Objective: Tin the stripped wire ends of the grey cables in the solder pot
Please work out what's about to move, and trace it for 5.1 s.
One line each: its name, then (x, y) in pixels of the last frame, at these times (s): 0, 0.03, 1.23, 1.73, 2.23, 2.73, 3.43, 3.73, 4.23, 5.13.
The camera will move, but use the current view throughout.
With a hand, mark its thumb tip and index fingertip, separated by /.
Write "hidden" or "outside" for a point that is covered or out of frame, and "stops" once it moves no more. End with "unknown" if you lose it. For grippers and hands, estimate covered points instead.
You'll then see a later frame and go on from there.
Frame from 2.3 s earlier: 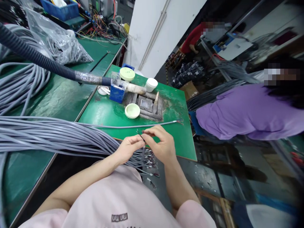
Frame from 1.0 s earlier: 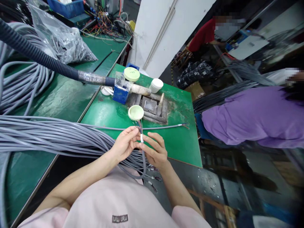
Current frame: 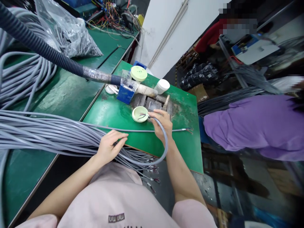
grey cable with stripped coloured wire ends: (159, 160) (159, 159) (154, 139) (161, 150) (152, 162) (146, 186) (145, 186) (146, 186) (151, 187) hidden
grey cable with stripped coloured wire ends: (131, 131) (131, 131) (131, 131) (131, 131) (131, 131) (131, 131) (131, 131) (131, 131) (131, 131) (182, 179)
left hand: (126, 140)/(130, 137) (125, 139)/(129, 136) (127, 135)/(130, 133) (130, 137)/(133, 135) (154, 146)/(154, 147) (152, 145)/(147, 148) (150, 143)/(145, 147) (150, 144)/(145, 147) (162, 152)/(156, 150) (152, 172)/(150, 173)
right hand: (151, 118)/(148, 114) (150, 117)/(147, 114) (163, 102)/(161, 102) (167, 108)/(165, 104) (153, 159)/(152, 153) (151, 158)/(147, 159) (150, 157)/(146, 159) (151, 157)/(146, 159) (159, 161)/(153, 162) (188, 150)/(176, 148)

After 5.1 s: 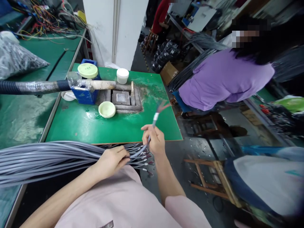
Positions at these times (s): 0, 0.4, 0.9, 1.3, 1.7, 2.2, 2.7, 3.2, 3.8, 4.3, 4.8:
grey cable with stripped coloured wire ends: (139, 153) (119, 175) (117, 176) (116, 172) (118, 133) (125, 142) (129, 139) (129, 134) (129, 132) (129, 137) (130, 134)
left hand: (129, 159)/(129, 160) (111, 132)/(112, 131) (107, 128)/(108, 131) (106, 129)/(106, 132) (112, 132)/(112, 134) (111, 128)/(113, 129) (105, 139)/(108, 138) (101, 137)/(104, 136) stops
right hand: (151, 126)/(143, 128) (123, 144)/(123, 155) (120, 146)/(122, 156) (119, 147)/(119, 154) (113, 133)/(111, 128) (112, 117)/(113, 122) (108, 108)/(111, 111) (125, 95)/(127, 99) (127, 96)/(128, 98) (108, 106)/(112, 109) (122, 95)/(125, 99)

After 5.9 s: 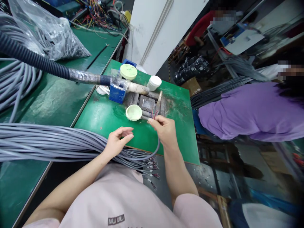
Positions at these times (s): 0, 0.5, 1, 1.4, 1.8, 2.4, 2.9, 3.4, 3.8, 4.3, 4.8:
grey cable with stripped coloured wire ends: (155, 151) (146, 146) (151, 167) (152, 171) (147, 171) (146, 170) (143, 165) (168, 166) (164, 168) (160, 168) (166, 168)
left hand: (133, 136)/(133, 130) (144, 139)/(143, 139) (150, 146)/(151, 148) (156, 161)/(155, 163) (150, 153)/(152, 155) (145, 153)/(146, 159) (137, 141)/(141, 141) (141, 147)/(144, 146) (129, 128)/(130, 125) (132, 134)/(129, 134) (127, 127)/(126, 126)
right hand: (150, 119)/(155, 128) (144, 146)/(142, 153) (154, 149)/(152, 150) (150, 146)/(155, 151) (158, 131)/(162, 142) (142, 140)/(144, 147) (148, 149)/(142, 145) (164, 129)/(160, 124) (165, 136)/(159, 132) (161, 137)/(155, 133) (168, 130)/(163, 128)

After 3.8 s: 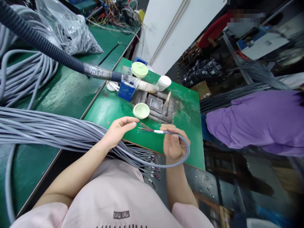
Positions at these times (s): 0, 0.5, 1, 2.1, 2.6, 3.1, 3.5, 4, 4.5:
grey cable with stripped coloured wire ends: (171, 165) (167, 165) (172, 166) (167, 146) (159, 138) (157, 137) (165, 134) (161, 120) (160, 117)
left hand: (137, 124)/(138, 121) (140, 129)/(137, 130) (136, 122)/(134, 122) (145, 145)/(146, 147) (145, 144)/(145, 147) unknown
right hand: (174, 135)/(169, 130) (170, 135)/(164, 131) (177, 129)/(172, 127) (166, 108)/(162, 107) (149, 102)/(146, 103) (143, 104)/(141, 105) (165, 97)/(163, 98) (171, 95)/(167, 97) (166, 94)/(164, 96)

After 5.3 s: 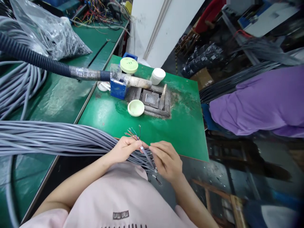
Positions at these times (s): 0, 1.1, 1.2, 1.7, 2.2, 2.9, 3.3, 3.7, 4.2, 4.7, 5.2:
grey cable with stripped coloured wire ends: (148, 160) (145, 174) (146, 173) (143, 165) (142, 163) (145, 156) (151, 142) (151, 138) (153, 137) (150, 135) (156, 138)
left hand: (144, 142)/(144, 154) (140, 139)/(136, 141) (141, 141)/(136, 143) (139, 137)/(134, 142) (138, 135)/(134, 140) (142, 130)/(139, 133) (137, 135)/(138, 133) (130, 133)/(132, 132) (126, 130)/(127, 129) stops
right hand: (154, 155)/(147, 150) (140, 150)/(136, 154) (140, 146)/(137, 148) (140, 138)/(139, 143) (140, 135)/(139, 141) (143, 126)/(142, 131) (140, 106)/(145, 112) (136, 104)/(140, 108) (155, 96)/(159, 101) (156, 95)/(158, 99) (157, 96)/(161, 102)

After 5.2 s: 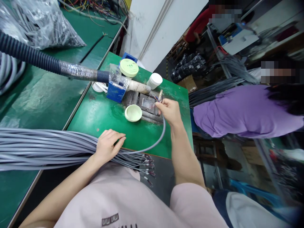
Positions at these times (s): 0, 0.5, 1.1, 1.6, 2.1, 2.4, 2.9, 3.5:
grey cable with stripped coloured wire ends: (153, 146) (161, 172) (161, 177) (150, 151) (155, 176) (155, 168) (154, 164) (153, 160)
left hand: (124, 138)/(125, 136) (127, 139)/(128, 139) (144, 146)/(143, 145) (143, 146)/(140, 146) (141, 146)/(138, 147) (143, 147)/(142, 144) (145, 147)/(140, 145) (140, 143)/(139, 141)
right hand: (156, 103)/(159, 109) (152, 138)/(154, 146) (146, 150)/(149, 158) (142, 149)/(145, 155) (145, 146)/(144, 149) (145, 145)/(145, 149) (147, 142)/(147, 146) (147, 139)/(146, 143)

